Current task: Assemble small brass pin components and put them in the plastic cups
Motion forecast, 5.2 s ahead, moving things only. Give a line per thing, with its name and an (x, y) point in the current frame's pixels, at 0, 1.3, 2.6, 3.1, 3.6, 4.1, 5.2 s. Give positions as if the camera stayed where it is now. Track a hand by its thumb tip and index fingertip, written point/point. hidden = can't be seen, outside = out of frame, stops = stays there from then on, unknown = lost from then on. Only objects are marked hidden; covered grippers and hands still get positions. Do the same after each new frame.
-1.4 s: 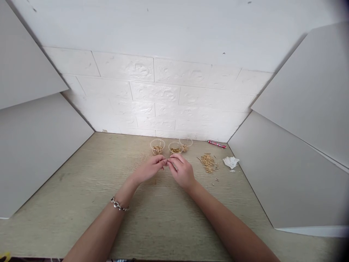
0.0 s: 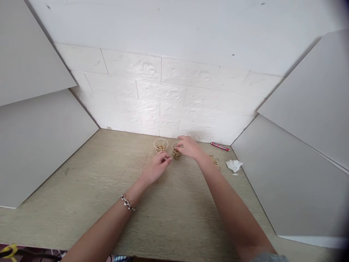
small brass pin: (171, 158) (175, 163) (176, 165) stops
left hand: (171, 159)/(171, 163) (175, 163)/(175, 164) (176, 166)/(178, 168) stops
right hand: (178, 147)/(176, 150) (181, 164)/(180, 162) (180, 165)/(177, 165) (180, 166)/(177, 166) stops

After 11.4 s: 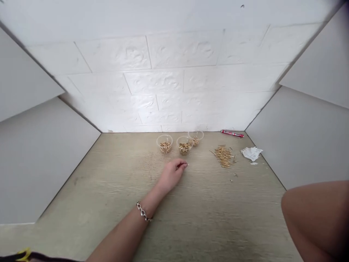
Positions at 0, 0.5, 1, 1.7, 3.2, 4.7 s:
small brass pin: (187, 164) (183, 159) (183, 158) (183, 160) stops
small brass sleeve: hidden hidden (204, 154) (190, 166) (189, 169) (188, 170)

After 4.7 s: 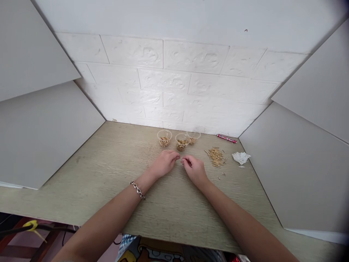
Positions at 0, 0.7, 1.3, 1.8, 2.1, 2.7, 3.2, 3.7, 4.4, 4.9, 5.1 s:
small brass pin: (180, 157) (181, 159) (180, 156) (181, 156) (181, 156) (181, 156) (181, 157) (179, 154) (178, 150) (181, 155) (182, 155)
left hand: (179, 158)/(181, 159) (179, 159)/(182, 161) (179, 156)/(181, 159) (179, 156)/(181, 159) (179, 156)/(182, 159) (179, 157)/(182, 160) (180, 158)/(182, 161) (178, 155)/(180, 158) (178, 151)/(179, 154) (183, 156)/(182, 158) (183, 155)/(182, 157)
right hand: (184, 160)/(181, 160) (184, 161)/(181, 160) (185, 158)/(183, 160) (185, 158)/(184, 158) (185, 159)/(184, 159) (185, 158)/(183, 159) (184, 160)/(184, 161) (186, 158)/(183, 158) (178, 167)/(176, 168) (186, 159)/(183, 158) (186, 157)/(185, 157)

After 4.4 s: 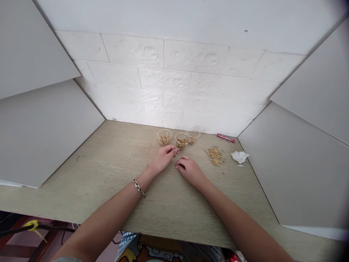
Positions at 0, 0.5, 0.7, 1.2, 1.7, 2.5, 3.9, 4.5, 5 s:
small brass pin: (178, 149) (181, 154) stops
left hand: (178, 150)/(178, 153) (183, 155)/(182, 157) (182, 154)/(182, 156) (183, 155)/(184, 155) (184, 156)/(184, 159) (180, 157)/(182, 160) stops
right hand: (178, 166)/(176, 167) (186, 158)/(183, 157) (185, 156)/(185, 156) (188, 155)/(185, 155) (188, 156)/(185, 157) (186, 156)/(183, 158) (186, 157)/(182, 158) (187, 154)/(190, 163) (188, 156)/(184, 155)

